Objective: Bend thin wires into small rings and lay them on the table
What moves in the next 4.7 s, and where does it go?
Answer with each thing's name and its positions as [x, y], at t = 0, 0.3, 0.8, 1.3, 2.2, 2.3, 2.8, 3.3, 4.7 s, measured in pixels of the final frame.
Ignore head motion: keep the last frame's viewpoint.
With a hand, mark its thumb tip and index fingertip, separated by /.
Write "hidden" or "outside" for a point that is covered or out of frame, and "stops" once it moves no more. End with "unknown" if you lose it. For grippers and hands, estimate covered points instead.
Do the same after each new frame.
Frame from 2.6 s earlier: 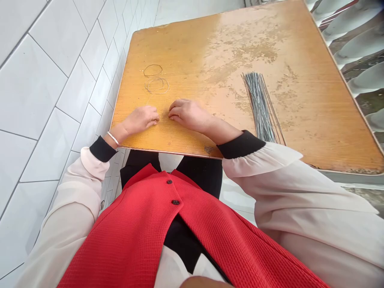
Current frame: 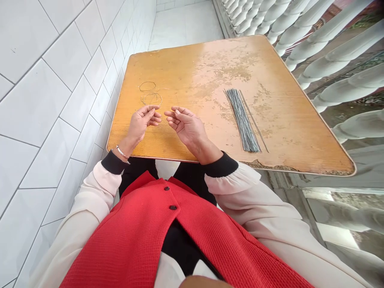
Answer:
thin wire bent into a wide ring: [163, 102] [164, 101] [165, 102] [159, 116] [164, 118] [165, 118] [165, 124] [168, 113] [165, 119]
left hand: [155, 108]/[160, 109] [156, 106]/[160, 113] [162, 110]/[164, 119] [157, 119]/[156, 129] [159, 112]/[166, 109] [158, 112]/[165, 110] [158, 111]/[165, 110] [157, 116]/[161, 120] [155, 115]/[158, 119]
right hand: [171, 111]/[173, 109] [167, 115]/[169, 113] [162, 120]/[166, 120] [165, 107]/[165, 112] [165, 113]/[162, 117] [164, 115]/[163, 117] [167, 116]/[166, 117] [173, 114]/[170, 118] [172, 115]/[170, 118]

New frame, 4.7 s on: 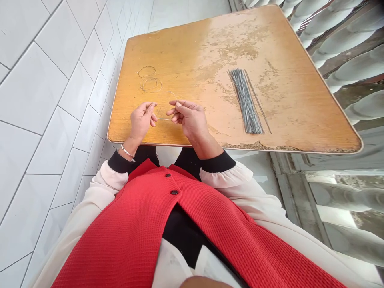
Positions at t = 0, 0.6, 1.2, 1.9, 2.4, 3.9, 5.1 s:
thin wire bent into a wide ring: [164, 106] [167, 110] [167, 108] [167, 97] [164, 100] [164, 113] [164, 118]
left hand: [154, 102]/[157, 106] [158, 103]/[164, 108] [157, 108]/[158, 111] [165, 111]/[164, 113] [162, 107]/[160, 115] [158, 104]/[158, 112] [163, 103]/[162, 116]
right hand: [172, 100]/[170, 105] [174, 102]/[172, 104] [174, 104]/[173, 106] [171, 100]/[174, 104] [169, 105]/[172, 107] [170, 103]/[170, 111] [171, 108]/[168, 113]

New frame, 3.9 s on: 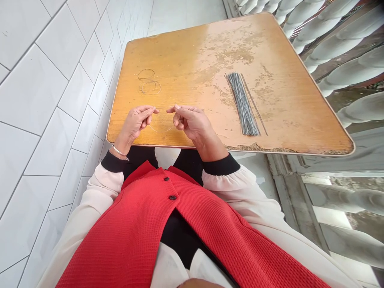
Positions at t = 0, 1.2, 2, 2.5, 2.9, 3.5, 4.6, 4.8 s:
thin wire bent into a wide ring: [163, 114] [164, 120] [165, 124] [166, 121] [163, 121] [166, 116] [164, 119] [164, 119]
left hand: [157, 106]/[157, 114] [162, 105]/[161, 118] [159, 108]/[161, 114] [154, 110]/[158, 114] [154, 110]/[158, 108] [164, 110]/[162, 115] [159, 115]/[169, 109] [159, 113]/[169, 111]
right hand: [169, 105]/[169, 113] [170, 110]/[167, 115] [176, 101]/[169, 105] [171, 116]/[170, 110] [174, 117]/[167, 109] [172, 115]/[165, 110] [168, 106]/[166, 112] [168, 107]/[167, 112]

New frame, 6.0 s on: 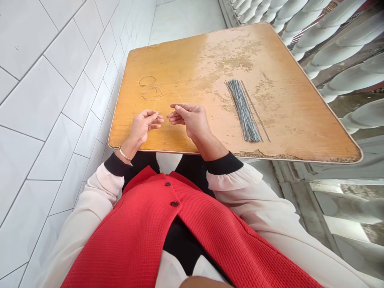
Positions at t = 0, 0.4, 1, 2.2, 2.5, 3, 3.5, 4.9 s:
thin wire bent into a wide ring: [167, 100] [163, 98] [157, 94] [157, 99] [157, 97] [154, 99] stops
thin wire curled into an open loop: [152, 94] [152, 94] hidden hidden hidden hidden hidden [155, 103]
left hand: [159, 111]/[156, 114] [155, 105]/[153, 106] [146, 96]/[142, 104] [149, 105]/[149, 105] [149, 106]/[149, 104] [149, 103]/[148, 101] [149, 102]/[148, 101] [150, 108]/[152, 105]
right hand: [171, 103]/[170, 107] [171, 103]/[168, 100] [165, 96]/[163, 93] [162, 102]/[161, 100] [163, 98]/[158, 93] [161, 102]/[159, 105] [159, 103]/[158, 101] [160, 105]/[156, 105]

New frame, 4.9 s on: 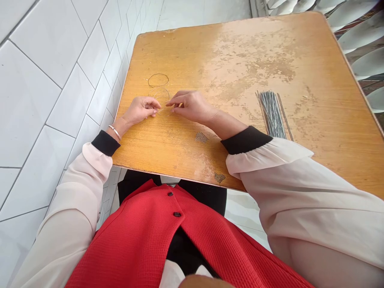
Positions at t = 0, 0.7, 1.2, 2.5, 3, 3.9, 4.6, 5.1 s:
thin wire curled into an open loop: [163, 108] [165, 115] [165, 131] [170, 151] [175, 158] [178, 148] [175, 142] [175, 135]
left hand: [156, 112]/[159, 109] [162, 117]/[162, 118] [167, 130]/[160, 132] [168, 137]/[168, 139] [173, 133]/[172, 149] [167, 133]/[169, 145] [166, 126]/[171, 138] [165, 118]/[168, 132]
right hand: [168, 109]/[164, 108] [165, 113]/[165, 118] [170, 131]/[164, 135] [180, 135]/[175, 140] [174, 139]/[173, 145] [182, 135]/[179, 142] [180, 136]/[178, 139] [177, 139]/[178, 144]

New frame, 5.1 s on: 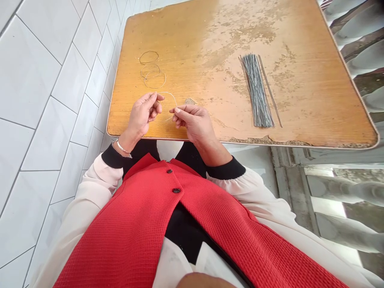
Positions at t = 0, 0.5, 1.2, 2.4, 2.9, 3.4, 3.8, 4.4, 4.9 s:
thin wire curled into an open loop: [167, 104] [167, 101] [165, 91] [165, 98] [167, 100] [166, 100] stops
left hand: [157, 88]/[160, 101] [158, 86]/[162, 100] [158, 102]/[156, 106] [162, 95]/[161, 103] [156, 81]/[168, 100] [157, 81]/[163, 97] [155, 84]/[162, 93] [154, 83]/[161, 93] [155, 77]/[161, 93]
right hand: [169, 107]/[171, 113] [168, 108]/[170, 114] [167, 104]/[169, 108] [165, 105]/[166, 110] [166, 103]/[165, 109] [166, 104]/[166, 111] [161, 110]/[161, 115] [158, 119]/[155, 121] [159, 118]/[159, 120]

